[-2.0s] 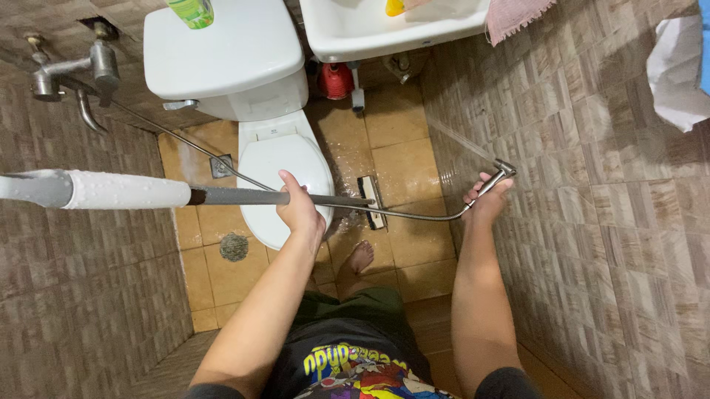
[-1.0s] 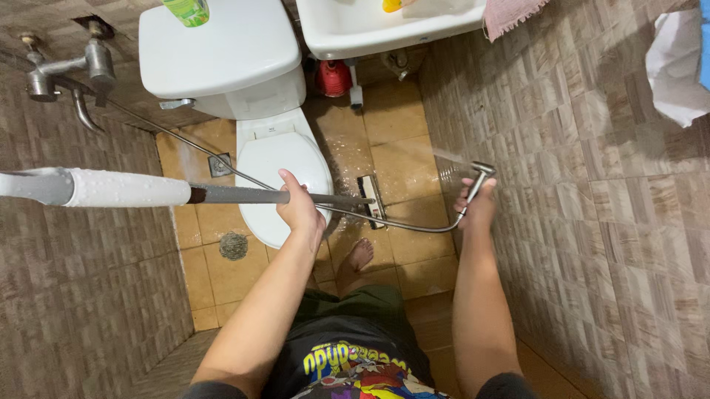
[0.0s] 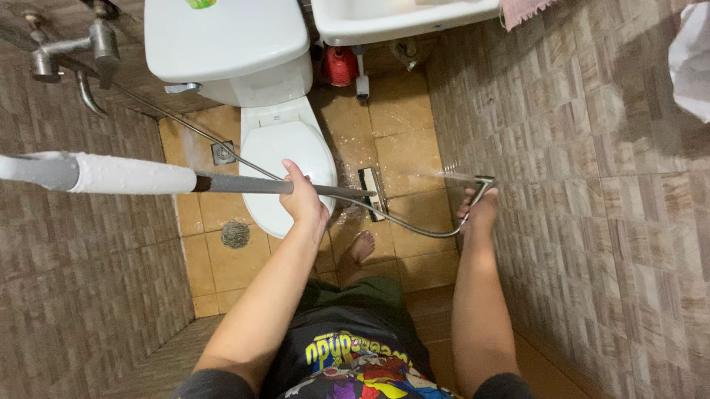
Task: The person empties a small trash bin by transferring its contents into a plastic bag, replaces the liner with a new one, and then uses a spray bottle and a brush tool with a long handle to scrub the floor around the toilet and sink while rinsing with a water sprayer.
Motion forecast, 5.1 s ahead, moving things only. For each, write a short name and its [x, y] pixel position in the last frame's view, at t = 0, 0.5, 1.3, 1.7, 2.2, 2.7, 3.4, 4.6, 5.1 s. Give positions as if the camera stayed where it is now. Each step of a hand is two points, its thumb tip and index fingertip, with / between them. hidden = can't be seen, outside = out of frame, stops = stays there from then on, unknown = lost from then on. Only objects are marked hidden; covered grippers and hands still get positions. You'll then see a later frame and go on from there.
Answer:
long-handled floor brush: [253, 185] [249, 164] [260, 43] [253, 17] [273, 12] outside outside outside outside
metal bidet sprayer with hose: [479, 192] [456, 213] [329, 144] [253, 85] [205, 41] [216, 28] [206, 15] [217, 8] [240, 18]
left hand: [283, 163]/[303, 177] [274, 146]/[294, 162] [279, 43]/[285, 57] [271, 24]/[271, 27] [275, 30]/[281, 28] outside outside outside outside
right hand: [498, 189]/[473, 191] [471, 206]/[446, 215] [356, 146]/[333, 141] [266, 98]/[269, 92] [225, 59]/[235, 49] [233, 49]/[251, 41] [224, 35]/[243, 25] [231, 25]/[252, 19] [250, 36]/[271, 31]

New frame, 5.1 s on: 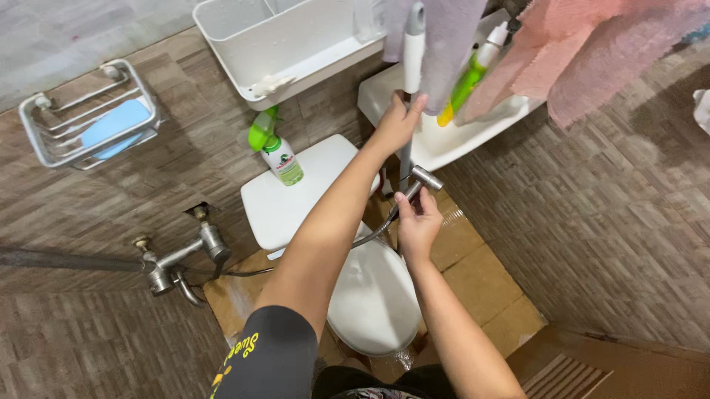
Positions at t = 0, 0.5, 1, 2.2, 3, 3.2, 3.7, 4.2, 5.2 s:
long-handled floor brush: [408, 127] [388, 119] [379, 130] stops
metal bidet sprayer with hose: [414, 187] [407, 176] [388, 170] [91, 155] [87, 168] stops
green and white spray bottle: [277, 153] [277, 153] [277, 153] [277, 153] [284, 153] [323, 203] [444, 273] [460, 291] [478, 360]
left hand: [421, 96]/[405, 97] [400, 116]/[370, 99] [382, 119]/[359, 102] [112, 184]/[121, 168] [233, 217]/[223, 208] [276, 226]/[272, 216] [386, 254]/[384, 246] [438, 273]/[435, 265] [477, 302]/[476, 294]
right hand: [398, 194]/[411, 185] [391, 183]/[404, 173] [374, 177]/[385, 170] [204, 179]/[195, 166] [272, 149]/[294, 123] [313, 191]/[329, 172] [435, 248]/[445, 239] [457, 263]/[463, 261] [491, 334]/[501, 337]

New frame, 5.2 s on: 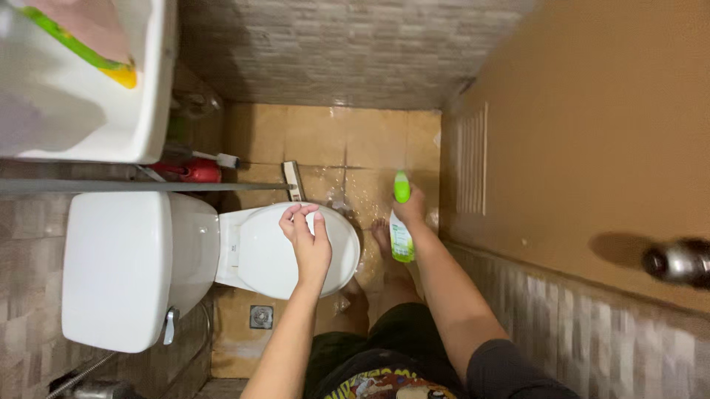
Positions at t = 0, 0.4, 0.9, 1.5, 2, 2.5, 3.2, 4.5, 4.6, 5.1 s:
long-handled floor brush: [122, 186] [122, 186] [122, 186] [122, 186] [122, 186] [77, 161] [251, 170] [404, 191] [429, 203] [426, 199]
green and white spray bottle: [401, 222] [420, 240] [409, 262] [388, 265] [203, 285] [45, 297] [50, 264] stops
left hand: [319, 216]/[315, 209] [336, 216]/[333, 209] [343, 228]/[341, 220] [344, 272]/[341, 254] [225, 285]/[206, 280] [58, 292]/[0, 317] [149, 264]/[96, 293] [424, 191]/[411, 194] [450, 204]/[444, 206] [436, 199]/[435, 200]
right hand: [392, 194]/[400, 187] [411, 213]/[424, 207] [390, 244]/[400, 225] [374, 255]/[382, 239] [155, 319]/[151, 280] [32, 231]/[8, 187] [199, 193]/[183, 176] [455, 217]/[445, 227] [494, 236]/[485, 235] [499, 232]/[487, 242]

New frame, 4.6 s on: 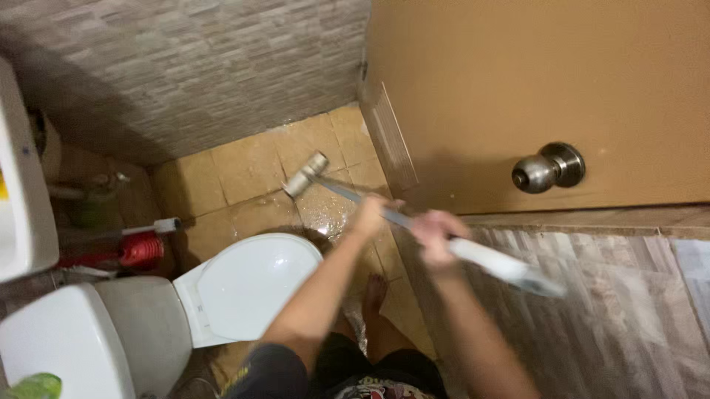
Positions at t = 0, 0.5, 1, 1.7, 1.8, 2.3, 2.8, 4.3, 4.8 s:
long-handled floor brush: [388, 213] [383, 211] [387, 196] [397, 208] [394, 195] [380, 179] [362, 190] [302, 201] [414, 112]
left hand: [402, 207]/[399, 211] [391, 207]/[391, 208] [399, 192]/[400, 192] [406, 203]/[405, 206] [406, 191]/[403, 193] [398, 180]/[384, 183] [379, 189]/[375, 191] [303, 183]/[303, 192] [409, 95]/[408, 109]
right hand: [434, 223]/[426, 226] [433, 219]/[427, 231] [422, 205]/[416, 218] [439, 197]/[431, 218] [435, 190]/[427, 211] [416, 175]/[408, 193] [386, 190]/[384, 192] [308, 171]/[306, 184] [435, 28]/[442, 39]

